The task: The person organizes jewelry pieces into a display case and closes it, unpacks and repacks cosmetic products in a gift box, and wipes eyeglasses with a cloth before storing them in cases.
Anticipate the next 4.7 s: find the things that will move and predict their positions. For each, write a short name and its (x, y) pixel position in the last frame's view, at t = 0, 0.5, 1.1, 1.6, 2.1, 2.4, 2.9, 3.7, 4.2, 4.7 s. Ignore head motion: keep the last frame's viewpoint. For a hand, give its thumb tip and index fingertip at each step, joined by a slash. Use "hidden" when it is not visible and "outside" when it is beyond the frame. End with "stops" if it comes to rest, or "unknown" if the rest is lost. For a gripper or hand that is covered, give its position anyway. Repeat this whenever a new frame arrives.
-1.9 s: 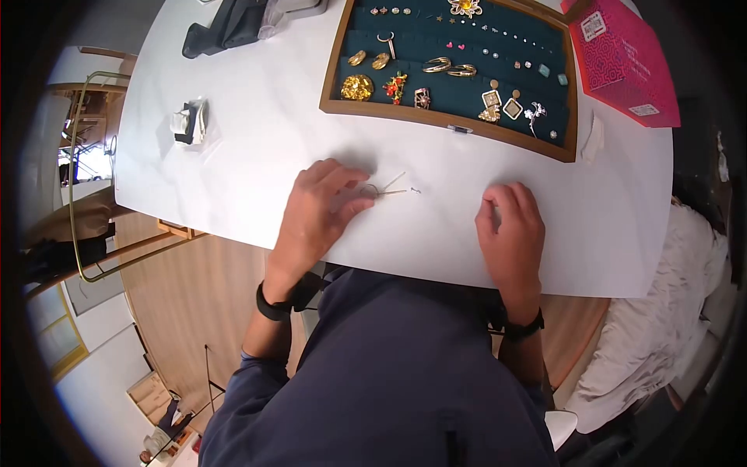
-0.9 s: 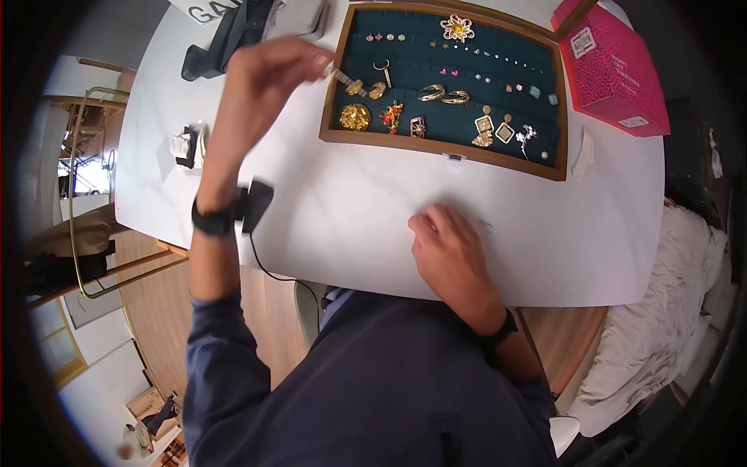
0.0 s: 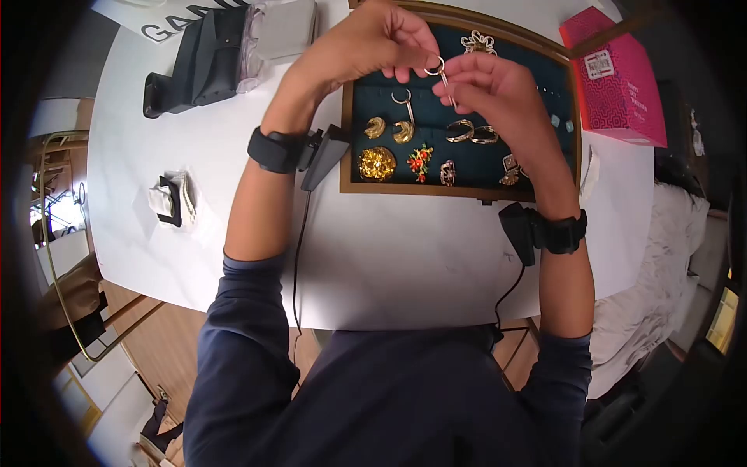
hoop earring with two dangling bars: (442, 79) (429, 89) (430, 89) (426, 97) (421, 105) (426, 95) (425, 106) (431, 107) (428, 109) (438, 107)
left hand: (433, 62)/(434, 66) (416, 71)/(421, 66) (413, 74)/(417, 71) (410, 72)/(418, 73) (413, 78)/(420, 72) (411, 83)/(416, 77) (420, 74)/(422, 69) (435, 92)/(429, 76) (433, 95)/(427, 80) (415, 48)/(414, 48)
right hand: (450, 86)/(444, 71) (446, 91)/(437, 76) (443, 96)/(436, 78) (439, 103)/(433, 93) (437, 101)/(437, 91) (429, 99)/(436, 91) (442, 98)/(441, 89) (473, 134)/(459, 119) (464, 134)/(449, 118) (598, 199)/(595, 184)

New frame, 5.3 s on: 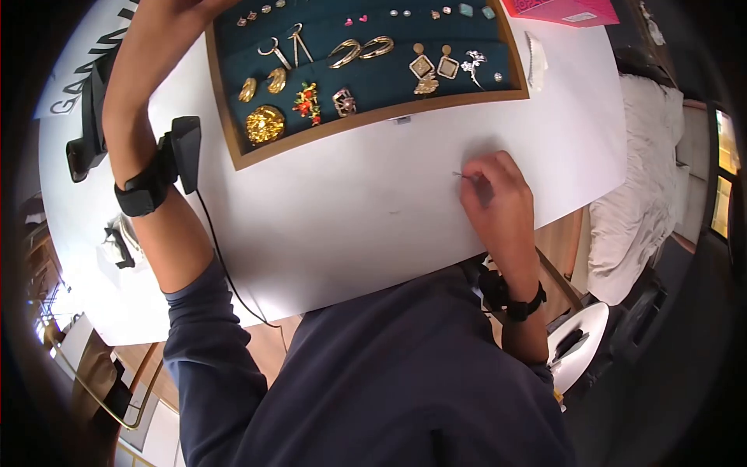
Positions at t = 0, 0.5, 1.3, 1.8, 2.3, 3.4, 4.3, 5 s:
small silver earring: (460, 175) (460, 180) (402, 167) (394, 173) (421, 176) hidden hidden hidden
small silver hoop earring: (394, 212) (394, 212) (394, 212) (394, 212) (394, 212) (394, 212) (394, 212) (422, 172)
left hand: outside (319, 94)/(320, 83) (390, 174)/(390, 160) (375, 191)/(375, 179) (390, 212)/(387, 210) (382, 188)/(394, 176) (417, 181)/(424, 154) (420, 196)/(426, 168)
right hand: (469, 185)/(472, 172) (466, 184)/(467, 180) (415, 175)/(409, 151) (412, 173)/(407, 162) (434, 174)/(427, 164) (405, 187)/(403, 179) (489, 163)/(494, 162) (490, 162)/(494, 162)

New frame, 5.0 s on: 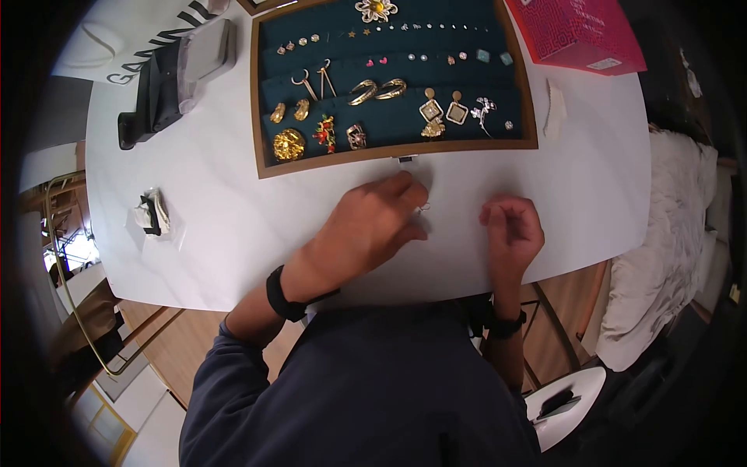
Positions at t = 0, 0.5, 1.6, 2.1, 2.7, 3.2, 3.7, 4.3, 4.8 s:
small silver hoop earring: (423, 209) (419, 214) hidden (395, 223) stops
pink heart stud earring: (370, 62) (370, 62) (370, 62) (370, 62) (368, 63) (356, 62) (343, 61) (340, 66) (340, 66)
left hand: (414, 230)/(421, 205) (408, 217)/(405, 208) (393, 232)/(395, 229) (317, 120)/(327, 114) (367, 63)/(365, 56) (355, 45)/(359, 40) (342, 57)/(351, 50) (363, 50)/(365, 44) (374, 41)/(382, 33)

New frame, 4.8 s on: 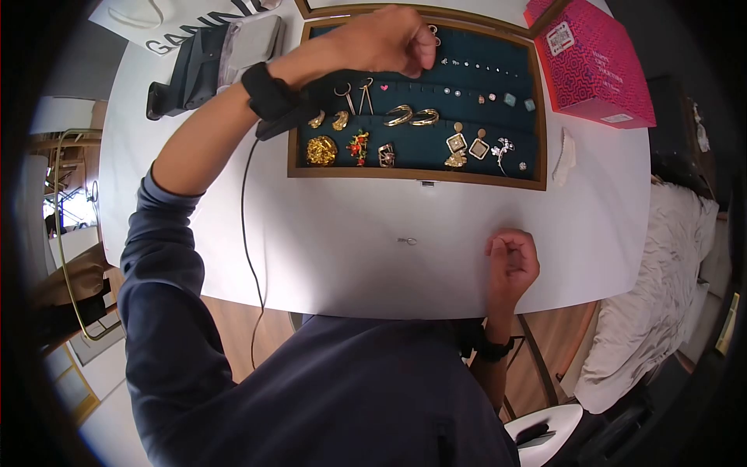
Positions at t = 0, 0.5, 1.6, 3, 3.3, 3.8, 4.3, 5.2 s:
small silver earring: hidden hidden (479, 218) hidden (443, 249) hidden hidden (424, 69)
left hand: (416, 69)/(424, 64) (396, 85)/(402, 75) (432, 242)/(438, 222) (411, 250)/(413, 240) (430, 256)/(442, 247) (434, 266)/(443, 257) (419, 248)/(425, 242) (412, 66)/(413, 67)
right hand: (495, 241)/(497, 242) (495, 242)/(496, 242) (470, 224)/(475, 215) (462, 247)/(466, 242) (442, 257)/(449, 246) (441, 260)/(447, 244) (451, 262)/(454, 250) (527, 267)/(529, 262)

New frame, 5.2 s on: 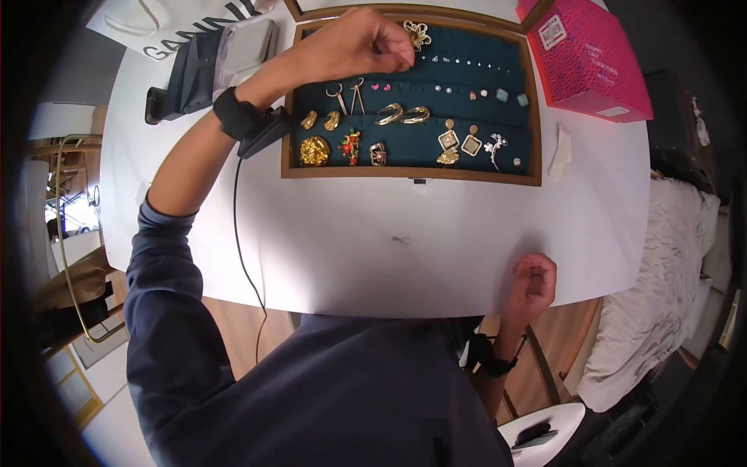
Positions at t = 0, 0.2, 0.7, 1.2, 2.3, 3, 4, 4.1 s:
small silver earring: (413, 67) (412, 80) (407, 124) (400, 182) (420, 89) (417, 86) hidden hidden
left hand: (401, 65)/(402, 65) (405, 76)/(405, 74) (425, 283)/(427, 263) (380, 190)/(390, 185) (410, 88)/(412, 86) (413, 79)/(414, 79) stops

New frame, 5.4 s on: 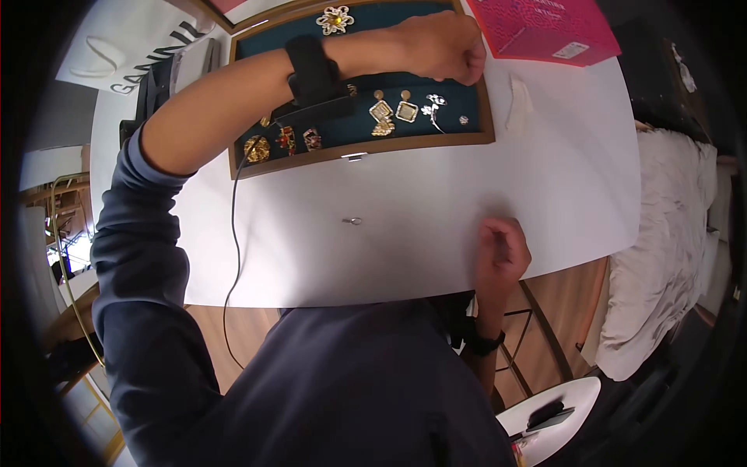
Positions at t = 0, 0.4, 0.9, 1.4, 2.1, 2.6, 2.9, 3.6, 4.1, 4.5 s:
small silver hoop earring: (353, 221) (353, 221) (353, 221) (353, 221) (353, 221) (353, 221) (353, 221) (361, 217) (368, 213) (436, 233)
left hand: (466, 79)/(466, 80) (466, 81)/(464, 78) (463, 92)/(463, 87) (468, 91)/(464, 83) (470, 98)/(461, 86) (470, 97)/(460, 84) (473, 81)/(464, 70) (352, 233)/(352, 211) (356, 218)/(361, 210) (426, 229)/(435, 224)

